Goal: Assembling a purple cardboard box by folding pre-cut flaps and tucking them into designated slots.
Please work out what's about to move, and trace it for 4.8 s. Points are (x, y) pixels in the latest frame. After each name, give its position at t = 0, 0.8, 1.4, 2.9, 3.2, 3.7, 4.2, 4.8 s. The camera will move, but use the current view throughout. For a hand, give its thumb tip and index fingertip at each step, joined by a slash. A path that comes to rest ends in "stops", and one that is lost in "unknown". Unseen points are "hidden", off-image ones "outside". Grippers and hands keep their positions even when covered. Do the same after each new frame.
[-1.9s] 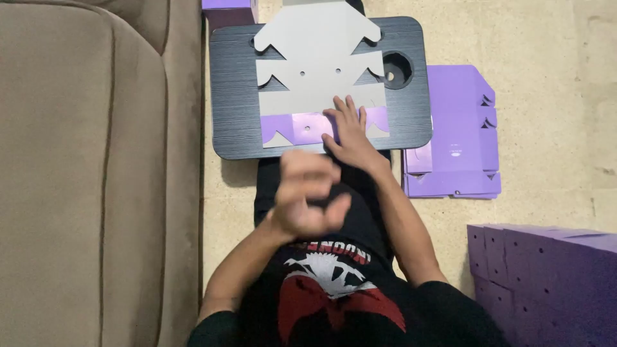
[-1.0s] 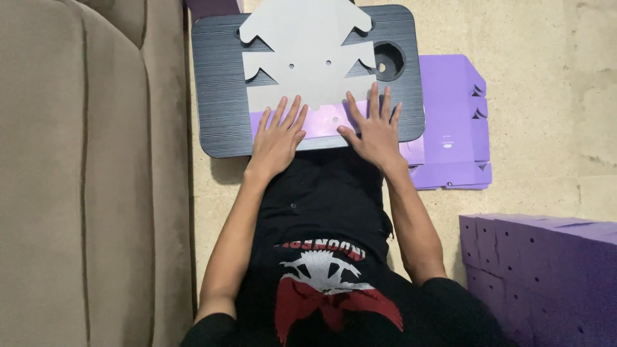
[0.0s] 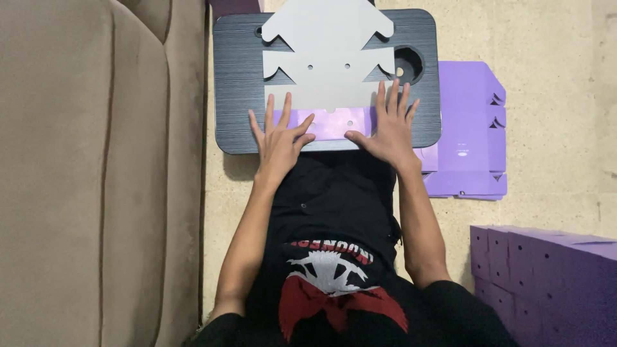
purple cardboard box with white inside: (329, 72) (360, 72) (371, 91) (362, 91) stops
left hand: (315, 137)/(315, 117) (303, 121)/(290, 118) (277, 83)/(262, 56) (280, 110)/(278, 92) (280, 108)/(285, 104) (291, 116)/(284, 109) (289, 119)/(284, 110) (281, 115)/(285, 108)
right hand: (342, 136)/(381, 82) (331, 167)/(329, 162) (317, 139)/(320, 104) (312, 136)/(312, 107) (312, 139)/(315, 114) (289, 120)/(316, 109) (287, 130)/(313, 103) (286, 127)/(306, 91)

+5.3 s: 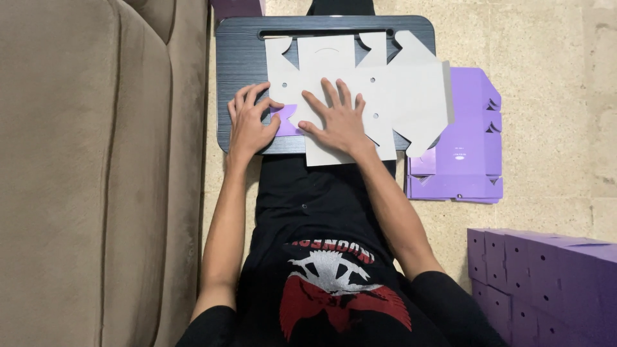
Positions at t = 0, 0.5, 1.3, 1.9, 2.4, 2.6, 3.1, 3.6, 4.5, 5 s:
left hand: (279, 117)/(281, 111) (289, 123)/(283, 113) (283, 134)/(282, 108) (282, 137)/(283, 112) (283, 137)/(284, 111) (279, 138)/(282, 116) (263, 115)/(267, 112) (279, 53)/(277, 26) (288, 92)/(277, 61) (292, 98)/(270, 64)
right hand: (297, 122)/(303, 93) (295, 123)/(303, 97) (291, 133)/(307, 98) (292, 137)/(307, 97) (288, 133)/(307, 96) (295, 133)/(306, 97) (298, 116)/(305, 98) (291, 132)/(303, 94) (291, 140)/(303, 93) (288, 141)/(303, 95)

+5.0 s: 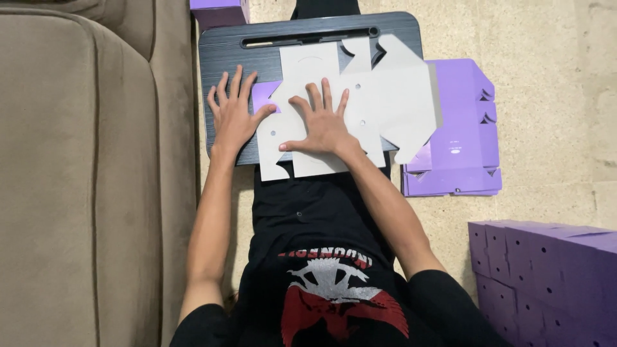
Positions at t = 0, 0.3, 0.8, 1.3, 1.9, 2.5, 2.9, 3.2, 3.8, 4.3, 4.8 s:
left hand: (279, 106)/(254, 73) (280, 108)/(255, 77) (274, 108)/(266, 85) (276, 104)/(265, 80) (271, 98)/(265, 80) (271, 99)/(259, 83) (272, 103)/(273, 90) (270, 101)/(267, 90) (271, 103)/(263, 89) (271, 102)/(263, 90) (267, 98)/(264, 90)
right hand: (278, 149)/(291, 101) (278, 133)/(291, 102) (269, 106)/(268, 87) (277, 101)/(275, 82) (270, 107)/(273, 80) (268, 106)/(273, 80) (269, 106)/(273, 83) (269, 105)/(279, 83) (269, 106)/(271, 84) (268, 108)/(269, 85) (270, 106)/(276, 82)

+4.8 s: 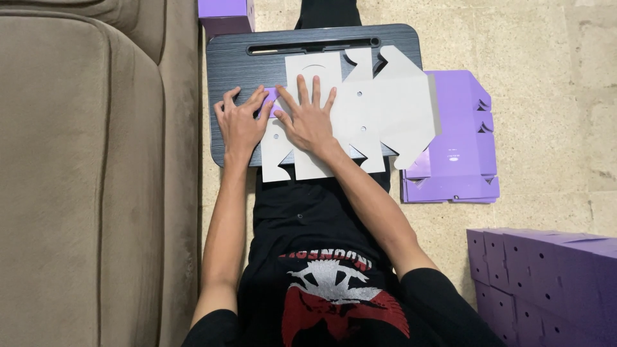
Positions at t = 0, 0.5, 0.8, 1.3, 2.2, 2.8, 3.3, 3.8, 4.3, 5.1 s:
left hand: (270, 102)/(267, 95) (276, 108)/(268, 95) (276, 108)/(266, 95) (254, 106)/(255, 125) (294, 144)/(286, 123) (296, 143)/(289, 121) (298, 157)/(293, 123) (299, 140)/(309, 123) (322, 128)/(320, 128) (317, 132)/(315, 126)
right hand: (273, 110)/(279, 88) (279, 107)/(288, 90) (309, 119)/(304, 106) (352, 167)/(360, 140) (351, 178)/(360, 142) (340, 184)/(359, 141) (346, 141)/(358, 144) (346, 147)/(358, 142) (374, 152)/(369, 143) (364, 127)/(352, 106)

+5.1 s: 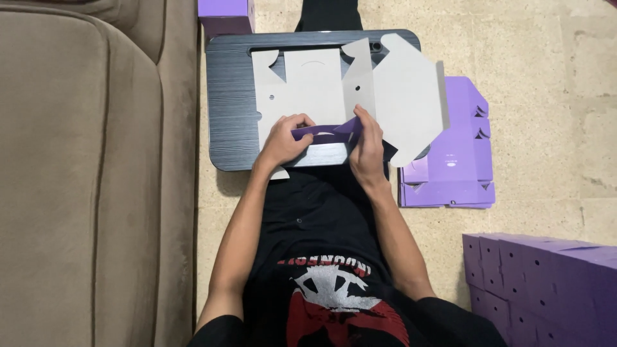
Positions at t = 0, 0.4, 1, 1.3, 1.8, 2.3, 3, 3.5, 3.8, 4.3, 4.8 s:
purple cardboard box with white inside: (347, 106) (344, 101) (337, 98) (336, 98) (336, 97) (338, 99) (337, 97) (338, 84) stops
left hand: (317, 135)/(316, 129) (316, 131)/(314, 129) (323, 141)/(325, 130) (322, 137)/(323, 134) (323, 143)/(325, 136) (295, 200)/(294, 125) (271, 150)/(267, 147) (304, 123)/(288, 99) (293, 117)/(284, 102) (300, 118)/(297, 104) (298, 115)/(295, 102)
right hand: (365, 132)/(354, 111) (352, 128)/(339, 113) (328, 138)/(318, 127) (319, 160)/(309, 143) (344, 139)/(329, 129) (344, 135)/(333, 132) (345, 121)/(344, 121) (342, 118)/(341, 118) stops

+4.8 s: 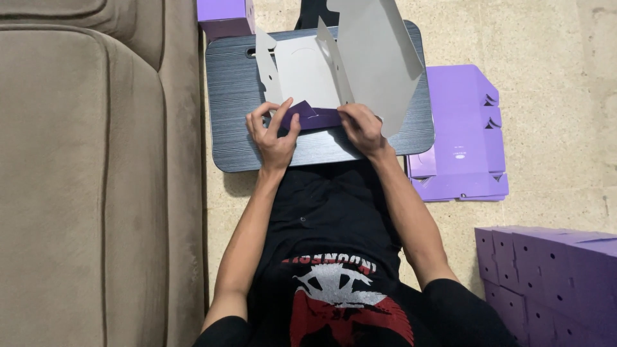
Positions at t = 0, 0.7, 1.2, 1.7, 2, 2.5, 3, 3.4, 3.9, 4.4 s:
purple cardboard box with white inside: (334, 75) (334, 77) (336, 78) (333, 79) (334, 79) (333, 78) (333, 77) (335, 70) (321, 87) (305, 97)
left hand: (296, 113)/(291, 100) (291, 113)/(287, 100) (299, 118)/(292, 109) (302, 118)/(290, 113) (304, 117)/(294, 112) (313, 123)/(319, 110) (319, 132)/(324, 117) (278, 127)/(277, 112) (228, 126)/(234, 112) (273, 151)/(282, 150)
right hand: (340, 113)/(338, 110) (342, 114)/(339, 112) (342, 114)/(337, 111) (341, 122)/(332, 119) (339, 119)/(331, 117) (340, 118)/(332, 121) (343, 116)/(331, 119) (358, 112)/(342, 112) (364, 81)/(368, 57) (347, 62)/(336, 55)

